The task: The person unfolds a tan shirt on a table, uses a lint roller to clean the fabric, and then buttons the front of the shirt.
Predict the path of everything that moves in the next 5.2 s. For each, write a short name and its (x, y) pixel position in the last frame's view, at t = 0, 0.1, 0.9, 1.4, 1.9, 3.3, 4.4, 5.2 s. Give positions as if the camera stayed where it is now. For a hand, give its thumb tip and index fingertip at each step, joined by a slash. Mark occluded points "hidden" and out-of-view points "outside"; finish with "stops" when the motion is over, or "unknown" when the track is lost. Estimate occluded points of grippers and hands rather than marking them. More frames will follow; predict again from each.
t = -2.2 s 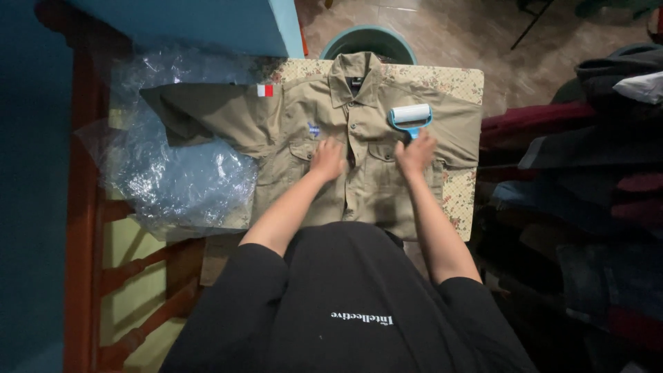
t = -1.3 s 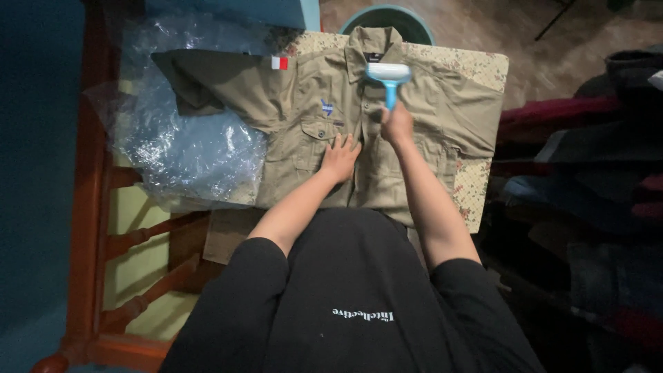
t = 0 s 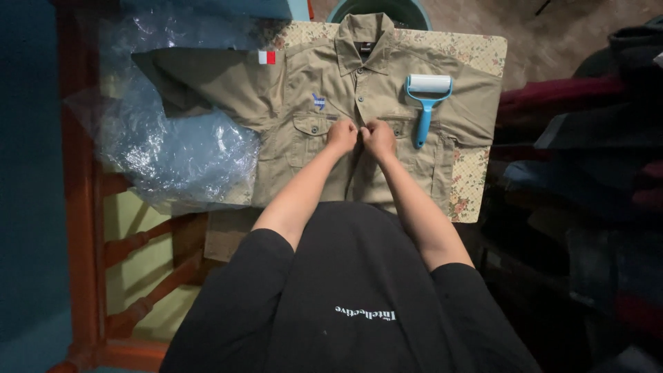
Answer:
left hand: (355, 129)/(354, 132) (354, 127)/(356, 132) (354, 117)/(359, 122) (360, 116)/(361, 120) (357, 117)/(361, 119) (356, 121)/(358, 120) (353, 181)/(348, 172) (353, 169)/(358, 160)
right hand: (363, 129)/(366, 128) (363, 129)/(365, 128) (362, 128)/(360, 126) (366, 125)/(364, 123) (361, 127)/(363, 124) (366, 123)/(366, 126) (372, 151)/(381, 137) (366, 155)/(369, 154)

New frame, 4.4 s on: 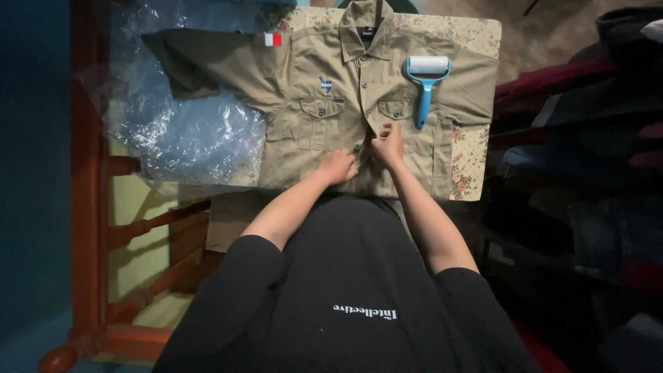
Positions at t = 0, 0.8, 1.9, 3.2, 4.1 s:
left hand: (356, 170)/(351, 161) (356, 159)/(361, 150) (358, 152)/(356, 152) (362, 145)/(363, 144) (366, 145)/(366, 151)
right hand: (375, 141)/(383, 127) (369, 145)/(372, 145) (370, 147)/(370, 145) stops

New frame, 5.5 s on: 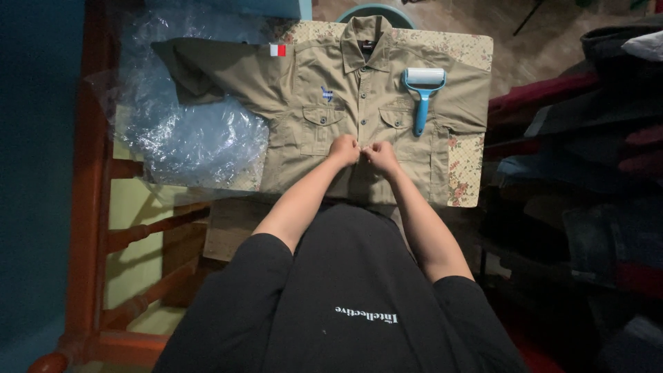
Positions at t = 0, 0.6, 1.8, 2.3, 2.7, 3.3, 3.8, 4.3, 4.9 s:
tan button-up shirt: (362, 122) (360, 123) (355, 123) (357, 123) (361, 95) (362, 88) stops
blue lint roller: (424, 93) (424, 93) (422, 99) (441, 100) (468, 53) (423, 92) (425, 102) stops
left hand: (357, 147)/(357, 150) (350, 156)/(351, 155) (287, 114)/(272, 118) (283, 98)/(272, 108) (265, 47)/(266, 45) (281, 96)/(268, 92) (350, 148)/(350, 140) (353, 142)/(357, 136) (358, 125)/(358, 135)
right hand: (365, 149)/(366, 154) (364, 154)/(366, 147) (416, 129)/(428, 120) (429, 122)/(436, 122) (457, 79)/(460, 89) (416, 115)/(429, 111) (362, 137)/(357, 130) (372, 138)/(377, 131) (364, 137)/(365, 136)

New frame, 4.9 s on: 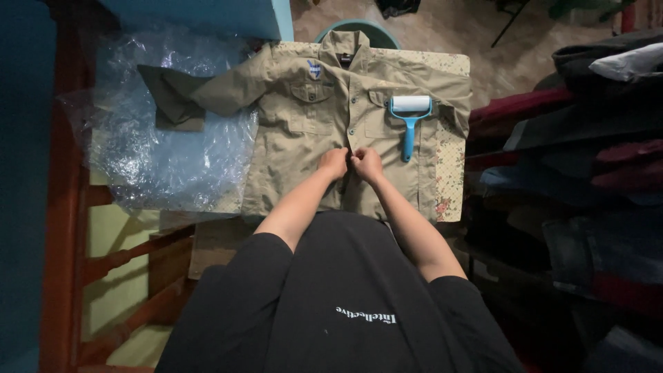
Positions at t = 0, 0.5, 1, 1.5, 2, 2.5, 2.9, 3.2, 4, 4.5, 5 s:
left hand: (346, 145)/(346, 154) (347, 159)/(346, 160) (348, 159)/(350, 162) (349, 158)/(351, 160) (348, 156)/(350, 157) (352, 154)/(351, 160) (348, 151)/(349, 155) (350, 156)/(350, 155) (338, 181)/(336, 178) (334, 187)/(335, 185) (347, 188)/(349, 189)
right hand: (352, 157)/(353, 155) (349, 162)/(351, 164) (352, 161)/(354, 160) (353, 160)/(355, 159) (351, 158)/(348, 156) (351, 160)/(352, 157) (351, 161)/(353, 158) (353, 161)/(355, 158) (349, 183)/(344, 175) (357, 186)/(360, 178) (356, 188)/(358, 185)

